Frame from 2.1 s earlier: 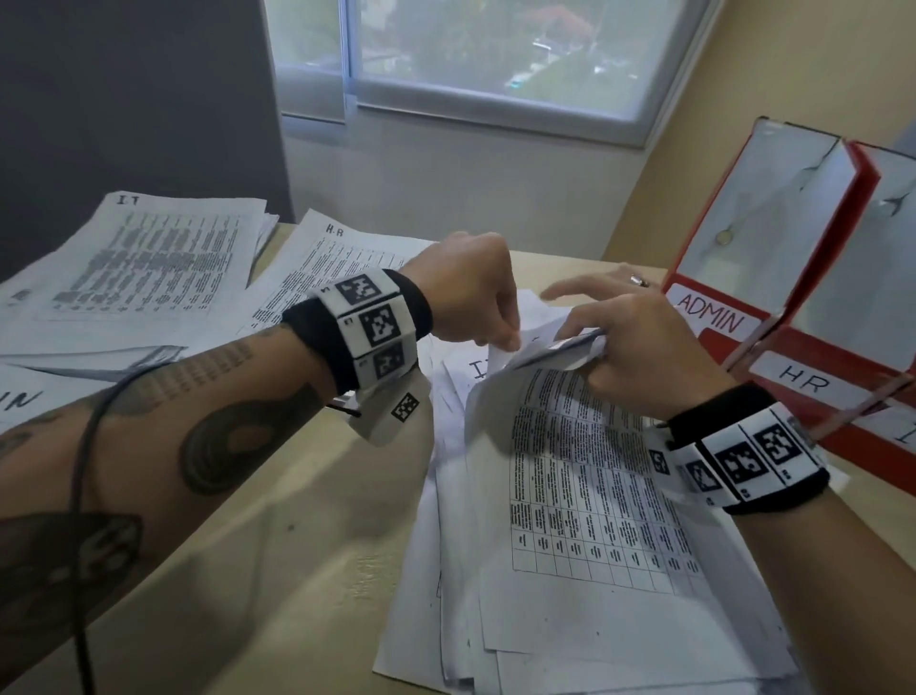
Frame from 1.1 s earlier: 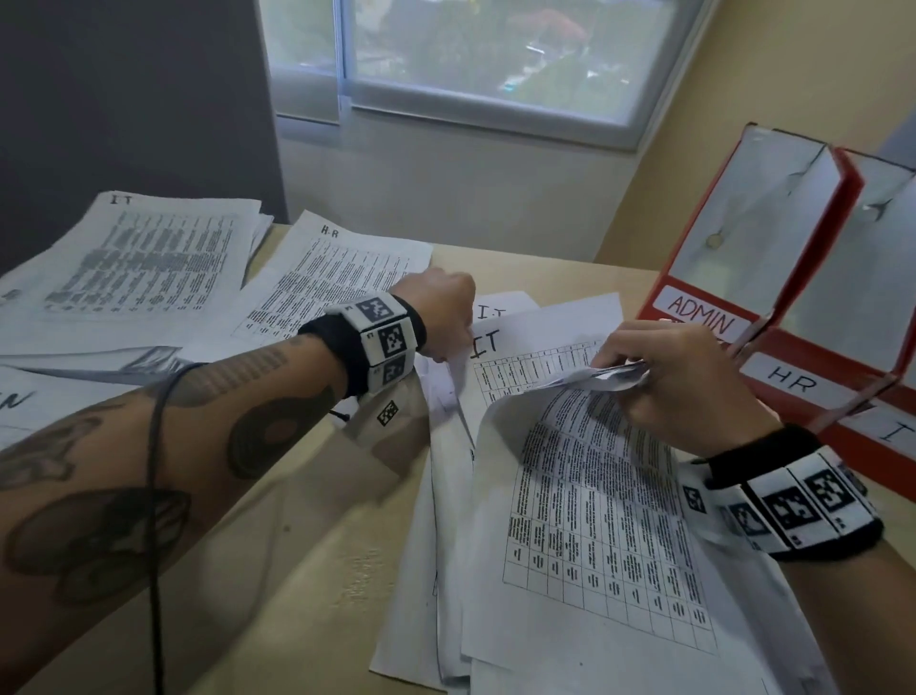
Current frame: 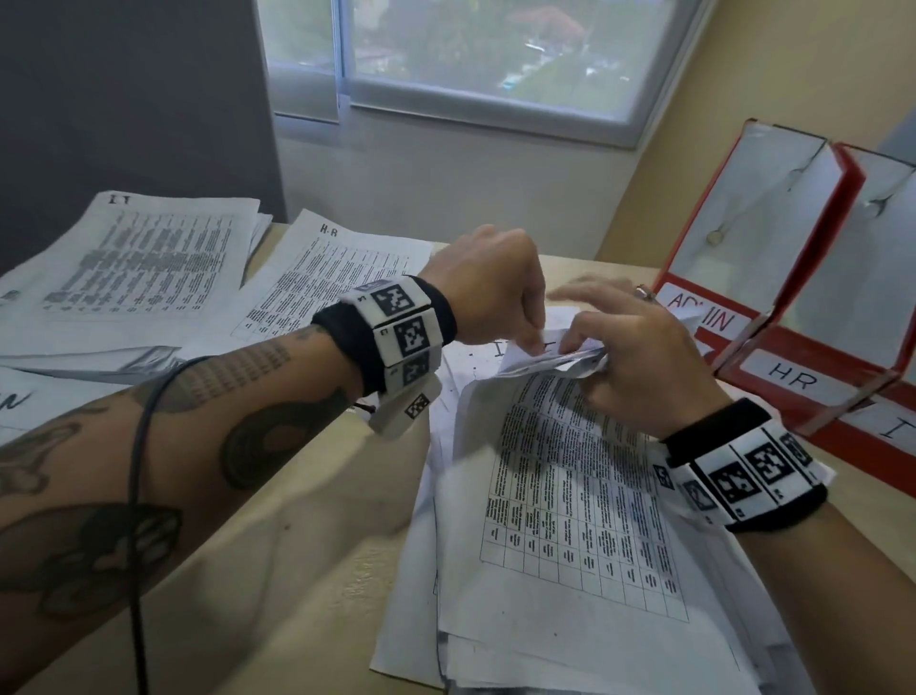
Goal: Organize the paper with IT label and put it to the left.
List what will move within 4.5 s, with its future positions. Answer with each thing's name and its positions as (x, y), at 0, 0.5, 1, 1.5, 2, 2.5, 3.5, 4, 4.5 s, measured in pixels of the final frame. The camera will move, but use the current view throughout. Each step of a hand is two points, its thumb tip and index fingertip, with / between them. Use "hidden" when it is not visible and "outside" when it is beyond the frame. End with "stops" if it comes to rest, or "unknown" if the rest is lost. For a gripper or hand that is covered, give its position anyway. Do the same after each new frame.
bunch of printed sheets labeled IT: (580, 487) (587, 494) (590, 508) (584, 499) (585, 500) (586, 500) (578, 491) stops
left hand: (540, 347)/(529, 333) (512, 359)/(486, 329) (491, 335)/(495, 341) (498, 296)/(500, 299) (577, 348)/(563, 359) (473, 375)/(443, 347) (471, 320)/(469, 312) (510, 314)/(509, 317) (535, 319)/(490, 339)
right hand: (573, 374)/(572, 363) (594, 377)/(589, 370) (583, 411)/(599, 394) (578, 399)/(593, 384) (568, 385)/(593, 374) (587, 377)/(581, 321) (600, 376)/(581, 380) (571, 389)/(588, 377) (591, 382)/(593, 336)

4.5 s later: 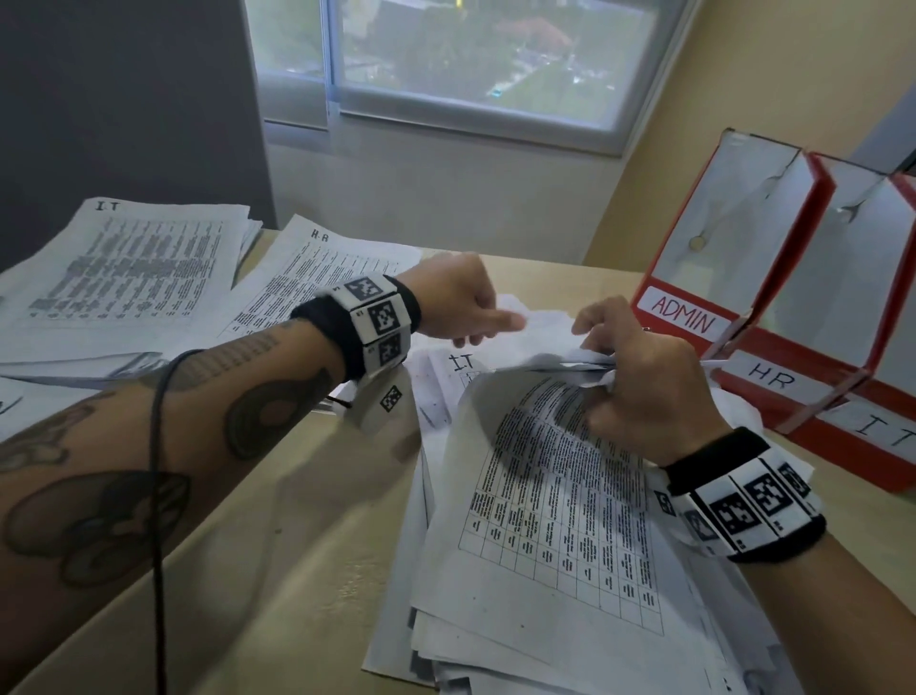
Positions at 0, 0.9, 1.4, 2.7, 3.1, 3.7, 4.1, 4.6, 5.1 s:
bunch of printed sheets labeled IT: (561, 494) (558, 494) (562, 499) (555, 489) (569, 470) (730, 174) (699, 255) (677, 260) (661, 251)
left hand: (523, 322)/(480, 341) (469, 336)/(449, 304) (571, 330)/(544, 329) (553, 315)/(543, 314) (581, 390)/(552, 357) (727, 67)/(701, 28) (620, 247)/(594, 220) (596, 240)/(559, 242) (571, 287)/(549, 300)
right hand: (578, 383)/(579, 338) (555, 390)/(567, 383) (555, 386)/(573, 375) (574, 375)/(586, 367) (615, 323)/(640, 290) (845, 170)/(879, 171) (739, 266)/(749, 273) (744, 252)/(767, 240) (683, 304)/(693, 287)

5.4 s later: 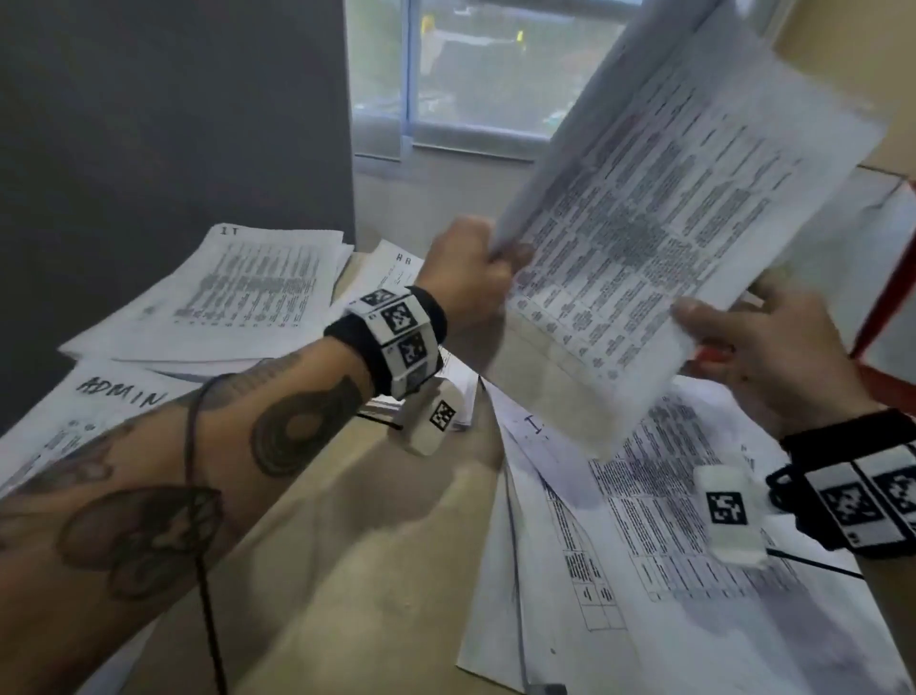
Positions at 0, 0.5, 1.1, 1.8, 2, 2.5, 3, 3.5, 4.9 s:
bunch of printed sheets labeled IT: (651, 229) (241, 232) (255, 294) (247, 290) stops
bunch of printed sheets labeled IT: (673, 502) (673, 502) (673, 502) (673, 502) (673, 502) (674, 470) (725, 508) (725, 548) (793, 238)
left hand: (524, 250)/(503, 276) (179, 257)/(144, 258) (199, 306)/(136, 307) (546, 409)/(497, 391) (549, 446)/(509, 406) (538, 424)/(525, 406) (570, 415)/(564, 413) (592, 384)/(589, 396) (726, 182)/(705, 183)
right hand: (673, 302)/(684, 278) (617, 458)/(622, 434) (610, 448)/(617, 433) (583, 448)/(569, 366) (585, 445)/(579, 361) (676, 391)/(697, 345) (759, 398)/(729, 390) (635, 416)/(651, 409) outside/(914, 225)

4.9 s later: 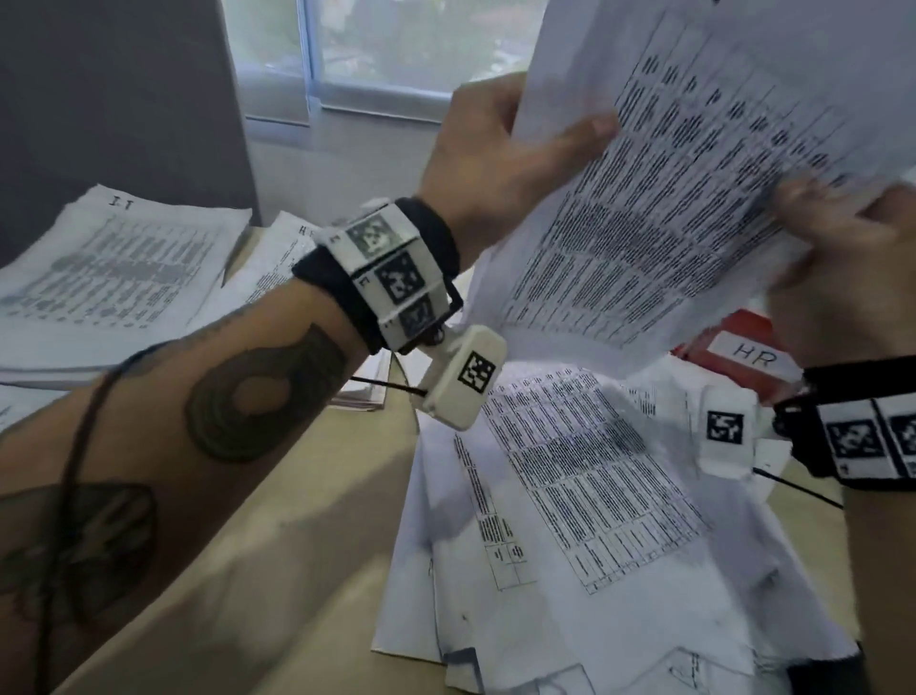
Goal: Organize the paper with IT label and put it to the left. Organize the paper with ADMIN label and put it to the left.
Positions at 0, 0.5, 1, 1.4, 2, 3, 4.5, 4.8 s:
bunch of printed sheets labeled IT: (666, 186) (649, 209) (472, 178) (99, 219) (115, 286) (106, 280) stops
bunch of printed sheets labeled ADMIN: (587, 473) (587, 473) (587, 473) (587, 473) (587, 473) (572, 485) (629, 525) (629, 526)
left hand: (604, 131)/(587, 133) (575, 223)/(540, 234) (397, 187)/(377, 205) (44, 234)/outside (73, 294)/outside (455, 349)/(452, 342) (452, 338)/(434, 325) (449, 389)/(438, 342)
right hand: (781, 181)/(775, 172) (687, 263)/(703, 245) (603, 351)/(606, 330) (545, 457)/(542, 430) (535, 437)/(538, 431) (520, 386)/(520, 358) (593, 379)/(573, 341) (594, 383)/(591, 378)

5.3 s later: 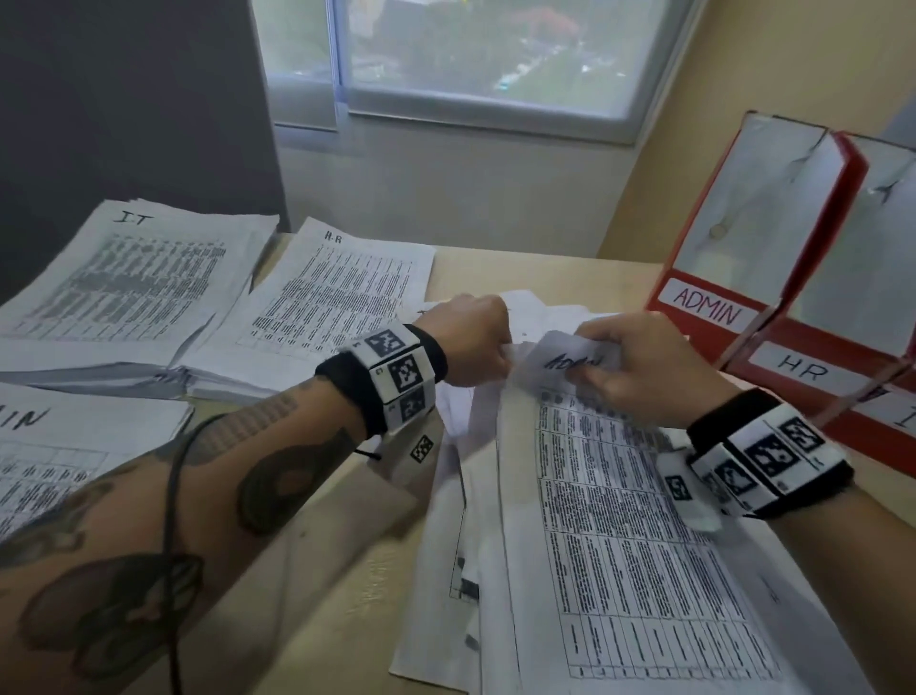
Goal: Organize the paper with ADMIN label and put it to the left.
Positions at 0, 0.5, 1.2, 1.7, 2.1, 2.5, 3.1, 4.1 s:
bunch of printed sheets labeled ADMIN: (637, 530) (644, 545) (664, 596) (673, 586) (672, 565) (617, 540) (612, 527) (593, 535)
left hand: (489, 352)/(477, 368) (504, 375)/(475, 368) (559, 430)/(548, 362) (528, 371)/(510, 381) (589, 355)/(557, 392) (565, 441)/(537, 423) (549, 423)/(517, 406) (543, 434)/(512, 409)
right hand: (568, 372)/(577, 380) (574, 403)/(572, 396) (645, 469)/(648, 445) (693, 446)/(676, 417) (637, 393)/(639, 381) (603, 295)/(600, 307) (592, 341)/(589, 347) (597, 316)/(602, 319)

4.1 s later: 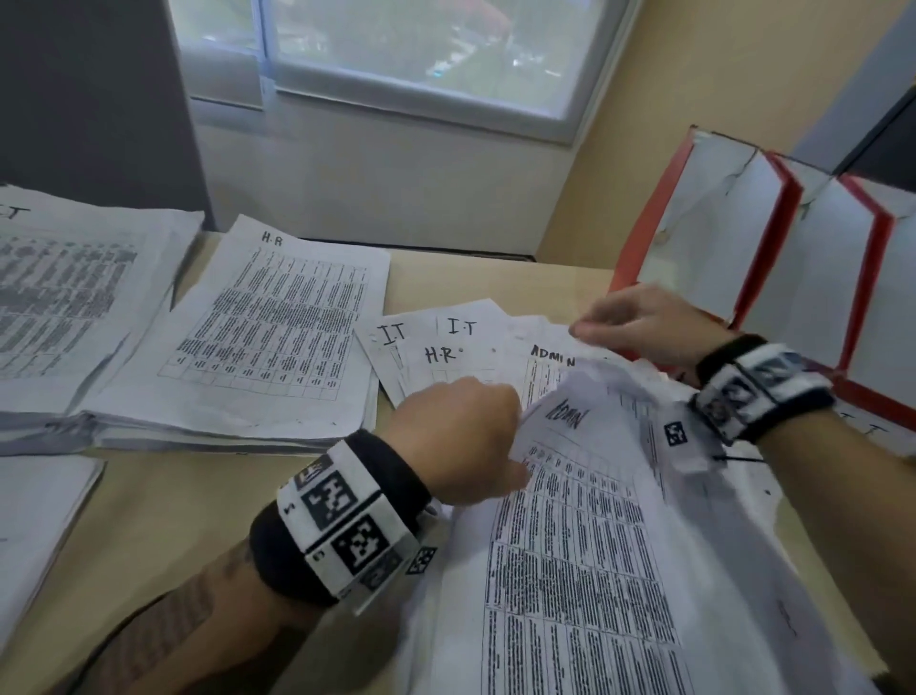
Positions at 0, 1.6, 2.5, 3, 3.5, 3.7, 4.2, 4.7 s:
bunch of printed sheets labeled ADMIN: (580, 566) (591, 582) (617, 458) (670, 356) (715, 266) (732, 233) (636, 291) (655, 282)
left hand: (532, 469)/(499, 445) (534, 508)/(518, 331) (578, 303)/(544, 277) unknown
right hand: (573, 333)/(574, 335) (568, 375)/(555, 365) (821, 334)/(762, 322) unknown

